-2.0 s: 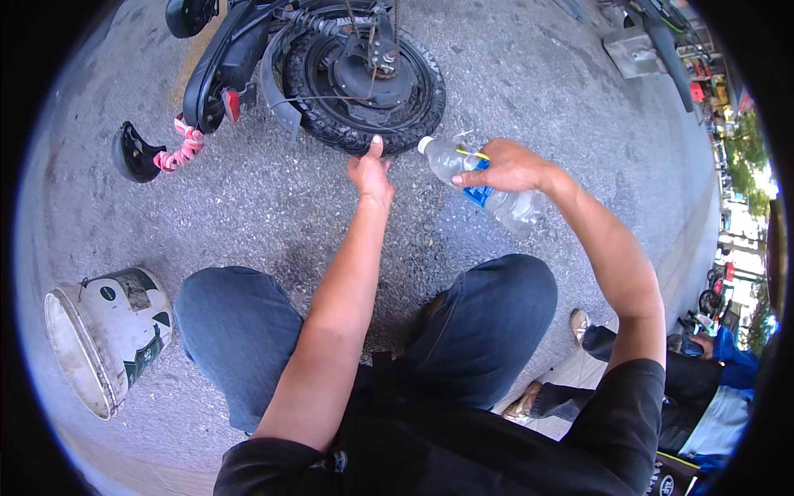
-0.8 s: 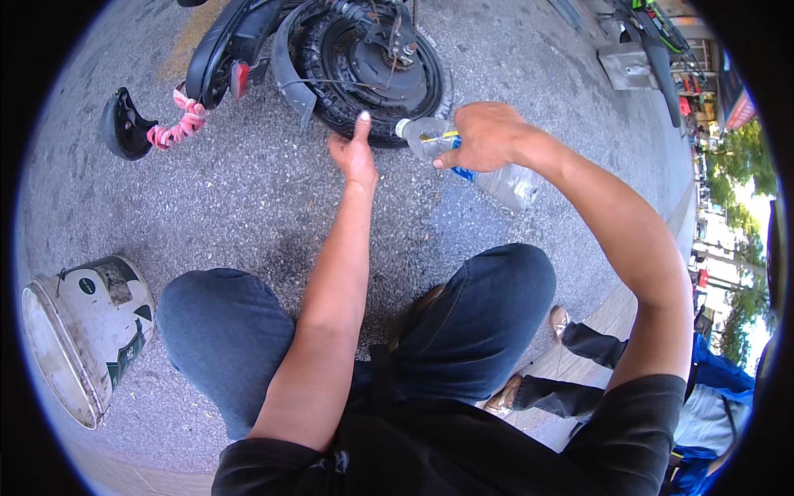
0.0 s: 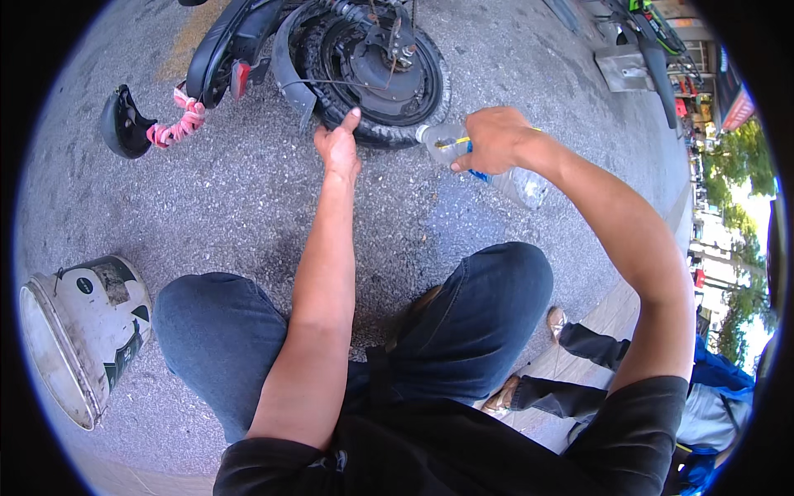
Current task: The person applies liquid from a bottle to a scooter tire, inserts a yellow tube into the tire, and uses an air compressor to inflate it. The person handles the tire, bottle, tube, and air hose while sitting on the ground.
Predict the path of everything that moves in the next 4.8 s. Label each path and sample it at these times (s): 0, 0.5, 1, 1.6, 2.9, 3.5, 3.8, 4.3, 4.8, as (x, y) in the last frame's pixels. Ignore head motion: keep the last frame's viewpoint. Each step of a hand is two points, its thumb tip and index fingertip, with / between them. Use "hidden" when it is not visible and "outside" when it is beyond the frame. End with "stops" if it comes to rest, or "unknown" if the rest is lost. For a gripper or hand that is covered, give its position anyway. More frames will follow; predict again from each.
clear plastic bottle with blue label: (484, 164) (481, 161) (481, 161) (473, 157) (489, 163) (486, 163) (490, 167) (493, 168) (513, 176)
yellow toothbrush: (462, 140) (457, 137) (455, 137) (448, 132) (458, 141) (456, 141) (459, 143) (463, 145) (518, 186)
left hand: (359, 115)/(341, 110) (343, 100)/(326, 94) (348, 106)/(337, 105) (370, 118)/(351, 112) (346, 104)/(333, 103) (379, 124)/(358, 117) (351, 109)/(336, 99) (359, 115)/(341, 106) (358, 116)/(338, 112)
right hand: (455, 169)/(482, 147) (452, 165)/(474, 144) (450, 166)/(474, 145) (444, 163)/(470, 143) (456, 168)/(475, 146) (454, 168)/(475, 147) (457, 169)/(474, 147) (460, 169)/(479, 153) (497, 173)/(507, 171)

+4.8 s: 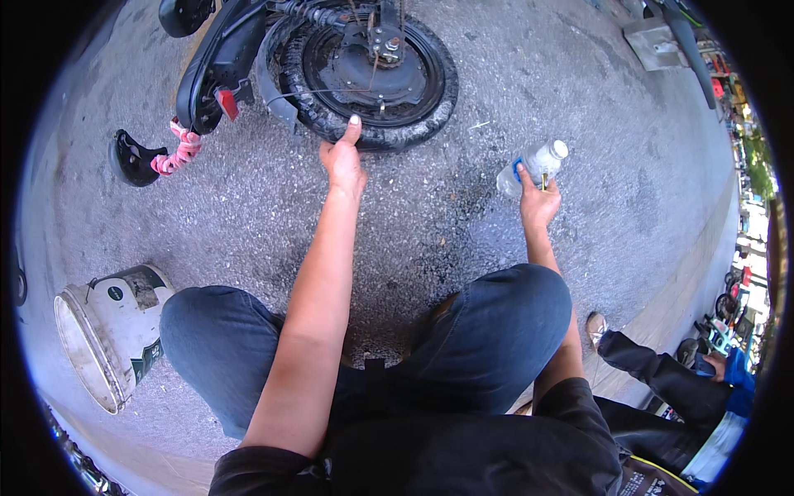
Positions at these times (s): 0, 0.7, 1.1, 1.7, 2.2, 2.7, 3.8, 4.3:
yellow toothbrush: (545, 181) (473, 224) (451, 156) (86, 230) (133, 333) (113, 334) (369, 123) (352, 123)
black scooter wheel with tire: (370, 74) (371, 77) (372, 76) (376, 94) (280, 31) (276, 27) (369, 78) (368, 82)
left hand: (357, 120)/(340, 117) (317, 105)/(318, 110) (321, 103)/(324, 106) (363, 132)/(349, 150) (330, 145)/(333, 156) (322, 144)/(326, 151) (336, 118)/(327, 114) (340, 119)/(332, 118)
right hand: (519, 167)/(531, 164) (466, 229)/(471, 224) (455, 170)/(448, 154) (94, 214)/(85, 219) (125, 322)/(131, 320) (107, 325)/(112, 323) (388, 145)/(370, 121) (380, 150)/(359, 124)

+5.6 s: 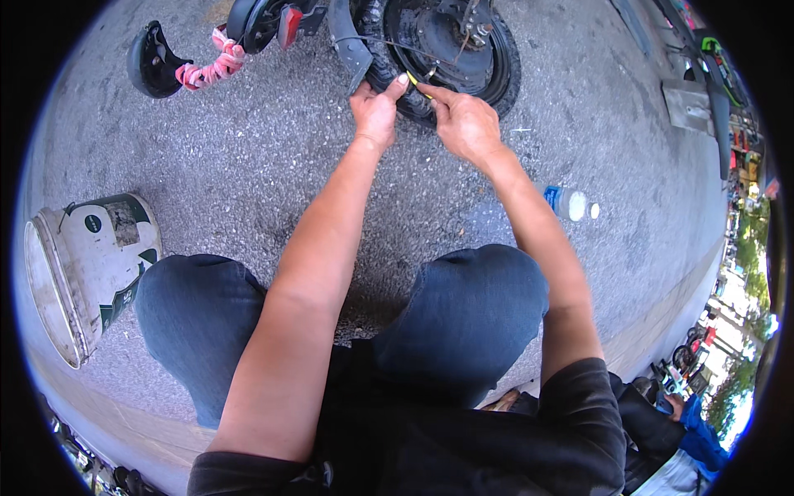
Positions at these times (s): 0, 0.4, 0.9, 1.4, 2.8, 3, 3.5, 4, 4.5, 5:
yellow toothbrush: (419, 87) (419, 87) (433, 97) (422, 87) (436, 101) (404, 64) (402, 66) (435, 99) (400, 62) (439, 101)
left hand: (403, 78)/(393, 71) (398, 70)/(389, 68) (401, 75)/(391, 70) (394, 65)/(387, 62) (398, 71)/(388, 65) (391, 65)/(387, 62) (398, 74)/(398, 75) (388, 61)/(384, 59) (411, 80)/(399, 73) (409, 80)/(396, 73)
right hand: (442, 107)/(425, 90) (434, 99)/(419, 82) (445, 109)/(430, 93) (443, 106)/(428, 90) (442, 106)/(431, 94) (422, 86)/(415, 74) (428, 90)/(415, 79) (451, 113)/(440, 102) (424, 91)/(414, 78) (444, 104)/(434, 95)

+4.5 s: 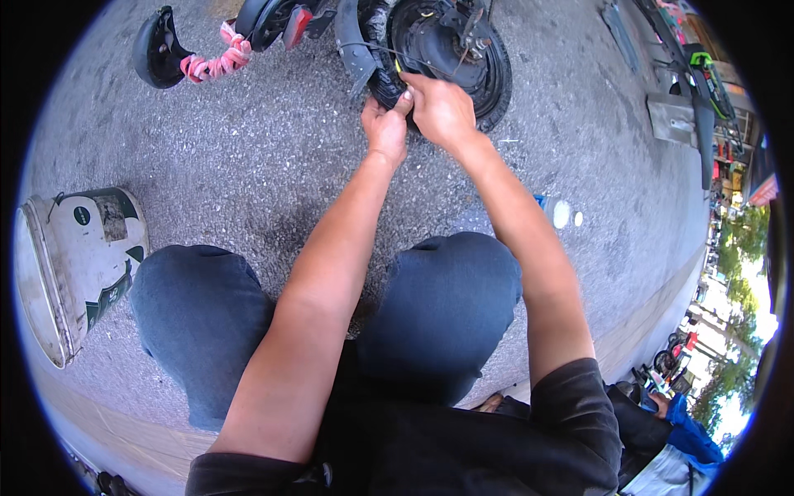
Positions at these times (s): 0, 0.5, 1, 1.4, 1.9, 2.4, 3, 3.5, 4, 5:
yellow toothbrush: (401, 71) (435, 111) (427, 103) (430, 106) (399, 69) (401, 70) (430, 107) (402, 75) (400, 69) (428, 106)
left hand: (408, 88)/(396, 81) (406, 89)/(393, 81) (402, 82)/(392, 78) (397, 78)/(389, 75) (403, 83)/(393, 78) (394, 74)/(389, 72) (398, 82)/(392, 79) stops
right hand: (422, 100)/(412, 86) (440, 113)/(430, 105) (443, 117)/(431, 106) (435, 113)/(423, 101) (423, 98)/(410, 84) (417, 93)/(407, 82) (435, 110)/(425, 102) (424, 99)/(414, 89) (415, 88)/(408, 79) (434, 110)/(425, 102)

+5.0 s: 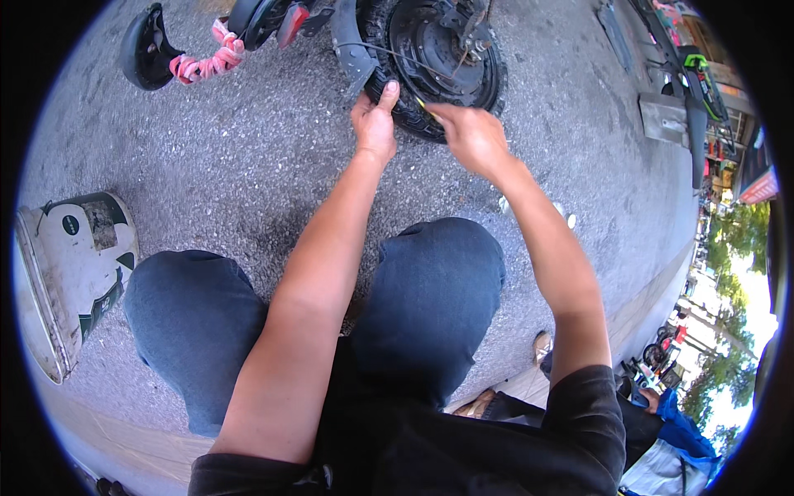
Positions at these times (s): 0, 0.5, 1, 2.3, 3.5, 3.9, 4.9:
yellow toothbrush: (424, 108) (418, 101) (417, 97) (412, 92) (408, 85) (417, 95) (418, 97)
left hand: (392, 81)/(386, 76) (381, 64)/(378, 63) (395, 81)/(387, 77) (405, 97)/(400, 92) (399, 95)/(398, 91) (402, 95)/(397, 89) (405, 98)/(398, 89)
right hand: (431, 113)/(421, 103) (434, 115)/(424, 104) (425, 106)/(415, 97) (414, 101)/(411, 94) (421, 108)/(412, 95) stops

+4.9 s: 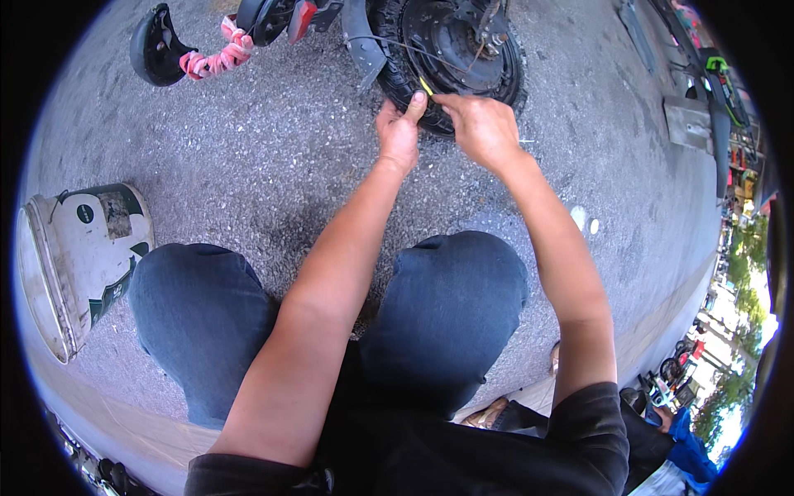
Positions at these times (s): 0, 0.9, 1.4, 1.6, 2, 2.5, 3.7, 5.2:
clear plastic bottle with blue label: (577, 218) (577, 218) (577, 218) (577, 218) (577, 218) (558, 214) (545, 194) (530, 170)
yellow toothbrush: (428, 89) (422, 83) (410, 62) (435, 96) (475, 120) stops
left hand: (421, 94)/(414, 85) (421, 93)/(416, 86) (422, 95)/(417, 89) (422, 95)/(418, 90) (419, 91)/(413, 86) (387, 66)/(386, 70) (453, 117)/(434, 100) (435, 99)/(413, 79)
right hand: (436, 100)/(430, 90) (435, 100)/(425, 84) (432, 95)/(424, 80) (449, 117)/(441, 106) (478, 155)/(487, 132) (542, 199)/(557, 201) (522, 184)/(546, 175) (497, 162)/(524, 152)

